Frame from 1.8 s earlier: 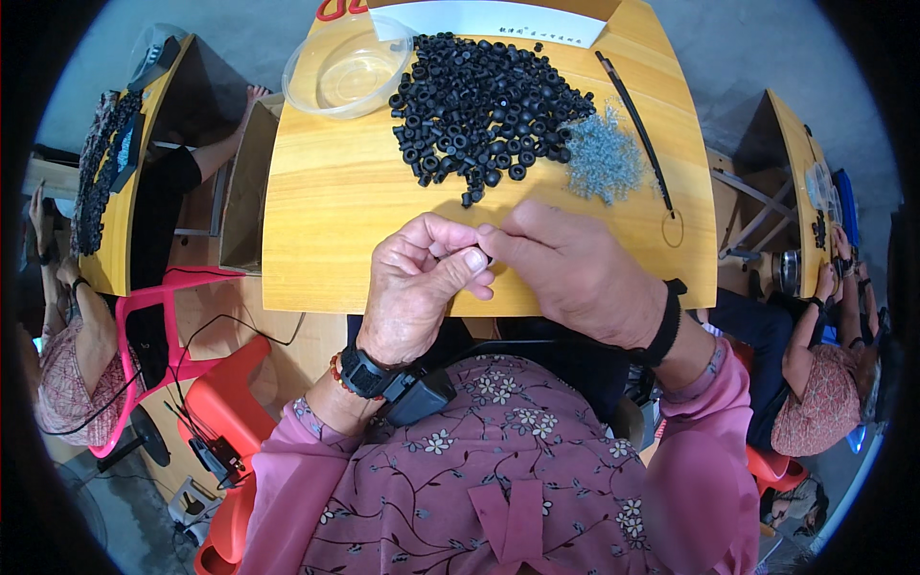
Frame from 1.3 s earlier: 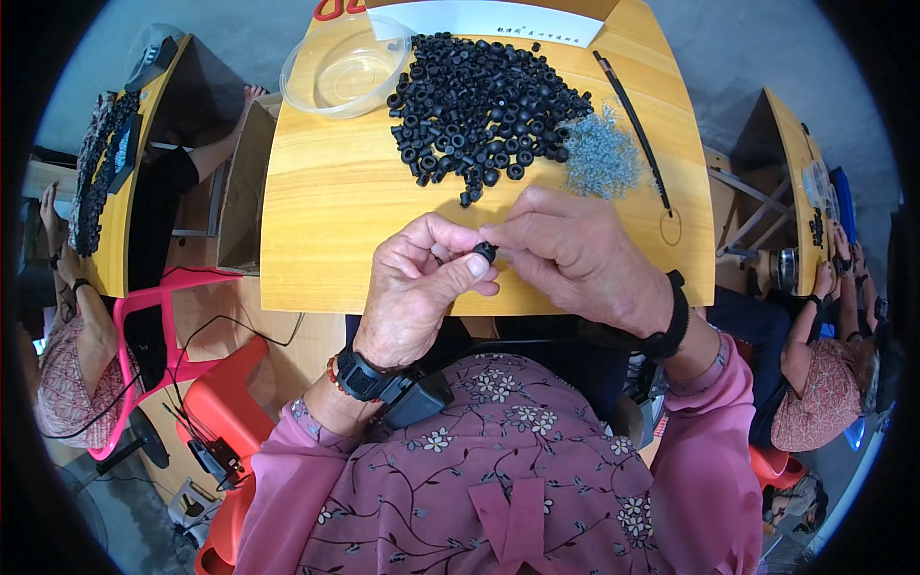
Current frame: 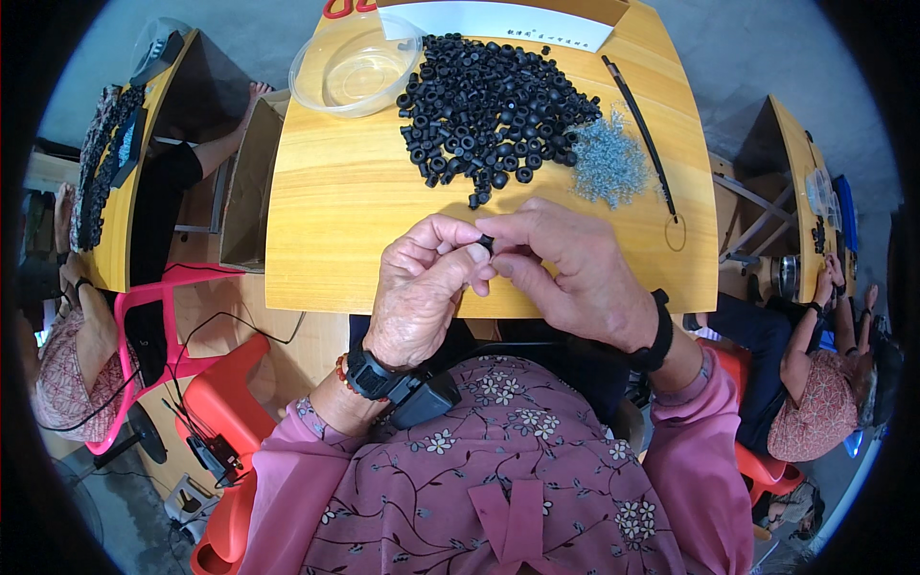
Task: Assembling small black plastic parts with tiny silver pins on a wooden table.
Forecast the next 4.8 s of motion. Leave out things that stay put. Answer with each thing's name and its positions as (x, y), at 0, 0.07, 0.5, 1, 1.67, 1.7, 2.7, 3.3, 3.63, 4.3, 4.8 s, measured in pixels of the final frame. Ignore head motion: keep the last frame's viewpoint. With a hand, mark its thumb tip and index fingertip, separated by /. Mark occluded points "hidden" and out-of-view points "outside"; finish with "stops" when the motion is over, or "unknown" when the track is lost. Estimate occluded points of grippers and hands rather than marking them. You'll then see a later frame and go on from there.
left hand: (473, 249)/(477, 235) (473, 250)/(476, 234) (485, 261)/(485, 242) (491, 260)/(477, 247) (469, 253)/(465, 248) (468, 252)/(467, 246) (484, 249)/(485, 241) (220, 193)/(205, 189) (432, 199)/(438, 172) (474, 205)/(491, 191) (475, 210)/(497, 192)
right hand: (511, 255)/(484, 226) (512, 254)/(487, 227) (520, 254)/(499, 238) (510, 258)/(504, 243) (485, 275)/(491, 243) (485, 275)/(492, 242) (492, 266)/(496, 239) (527, 274)/(530, 260) (527, 272)/(530, 258) (547, 263)/(549, 244) (579, 219)/(577, 198)

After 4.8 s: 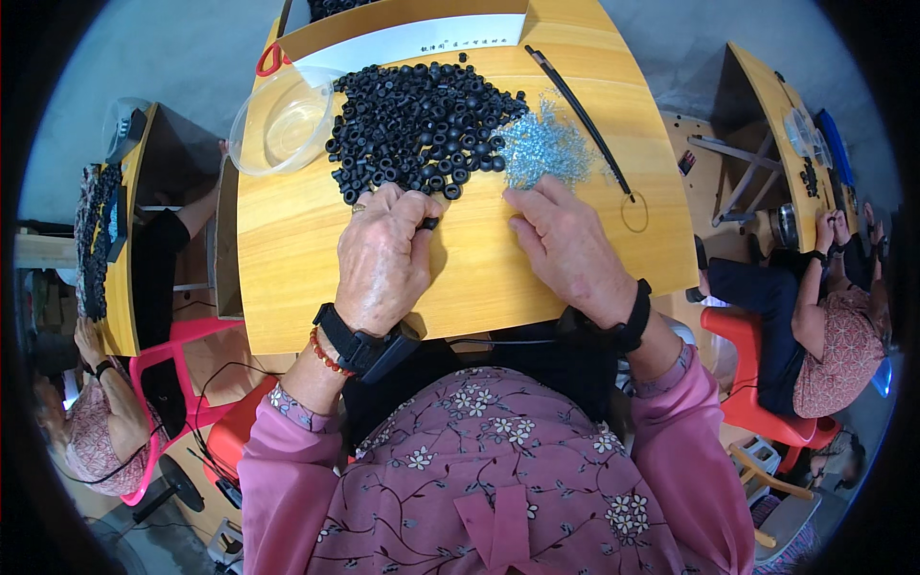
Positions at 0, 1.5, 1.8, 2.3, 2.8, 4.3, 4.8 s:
black plastic cap: (428, 223) (410, 258) (417, 263) (423, 271) (412, 269) (407, 261) (413, 265)
small black plastic insert: hidden (416, 231) (416, 231) (416, 231) (416, 231) (433, 254) (426, 259)
tiny silver pin: hidden (432, 257) (415, 261) hidden hidden (409, 258) (416, 263)
left hand: (414, 235)/(430, 214) (390, 262)/(407, 238) (397, 266)/(407, 248) (403, 270)/(416, 264) (397, 267)/(412, 256) (396, 267)/(408, 250) (403, 272)/(416, 254)
right hand: (520, 221)/(515, 201) (451, 260)/(440, 248) (441, 265)/(421, 247) (450, 287)/(423, 257) (442, 281)/(419, 265) (450, 263)/(428, 237) (447, 264)/(437, 250)

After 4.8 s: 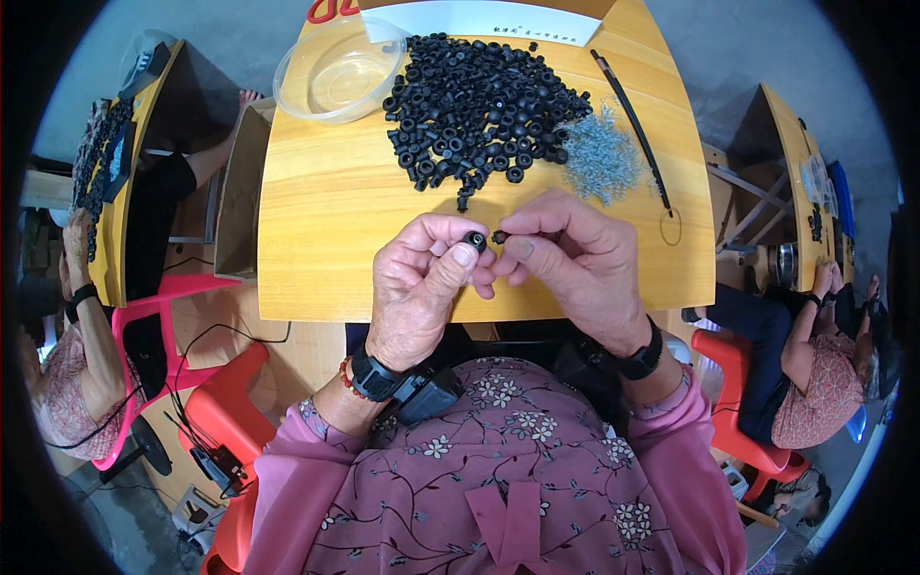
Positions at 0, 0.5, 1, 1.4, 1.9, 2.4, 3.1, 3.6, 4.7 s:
small black plastic insert: (500, 237) (488, 235) (485, 241) (483, 245) (482, 245) (481, 245) (473, 246) hidden hidden
left hand: (465, 247)/(476, 232) (470, 251)/(476, 237) (472, 249)/(476, 237) (475, 252)/(478, 241) (474, 253)/(482, 246) (476, 253)/(475, 242) (453, 243)/(468, 232) (444, 248)/(460, 237) (463, 242)/(471, 239)
right hand: (518, 246)/(508, 230) (509, 247)/(505, 231) (508, 246)/(500, 234) (514, 247)/(491, 235) (513, 257)/(483, 250) (504, 246)/(494, 233) (476, 267)/(474, 230) (475, 261)/(473, 242) (479, 276)/(490, 243)

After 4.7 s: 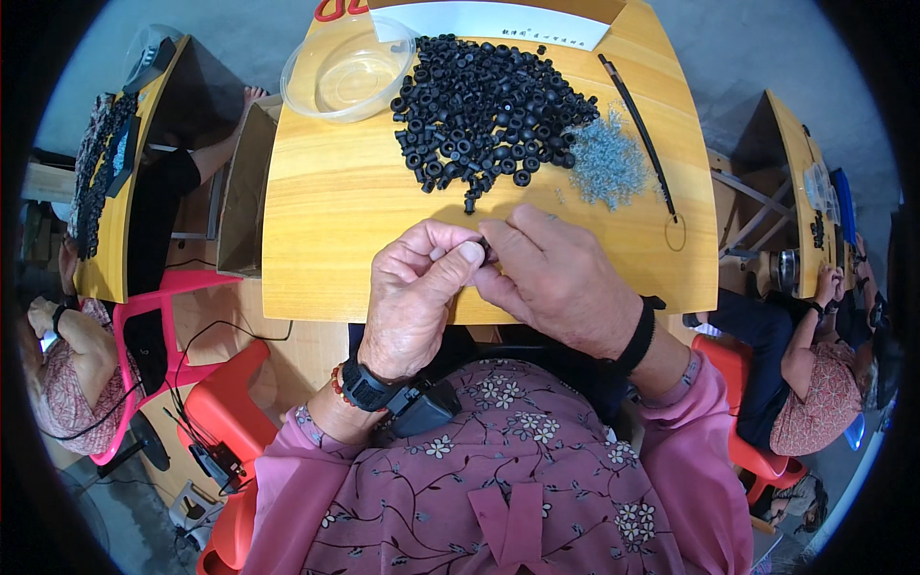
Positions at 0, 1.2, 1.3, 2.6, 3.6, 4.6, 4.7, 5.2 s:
black plastic cap: (483, 249) (469, 244) (469, 242) (479, 252) (471, 230) (480, 226) stops
left hand: (471, 245)/(478, 241) (457, 245)/(463, 244) (456, 245)/(463, 245) (467, 247)/(479, 250) (463, 227)/(474, 226) (461, 224)/(474, 216) (462, 227)/(475, 218) (456, 220)/(471, 212)
right hand: (485, 279)/(498, 246) (466, 272)/(482, 245) (467, 273)/(482, 245) (501, 267)/(507, 260) (489, 237)/(479, 224) (501, 225)/(498, 220) (502, 227)/(499, 223) (535, 259)/(521, 234)

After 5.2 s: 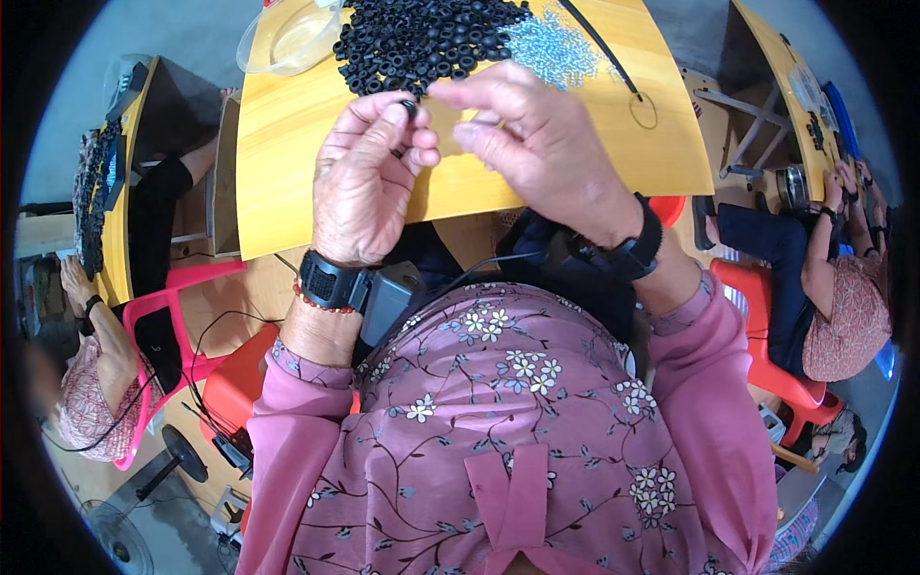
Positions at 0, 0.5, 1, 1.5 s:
black plastic cap: (408, 109) (346, 136) (338, 135) (349, 134)
left hand: (386, 111)/(400, 101) (333, 142)/(346, 130) (327, 138)/(332, 129) (338, 134)/(342, 124)
right hand: (469, 128)/(449, 107) (562, 129)/(551, 112) (447, 99)/(432, 89) (441, 118)/(440, 115)

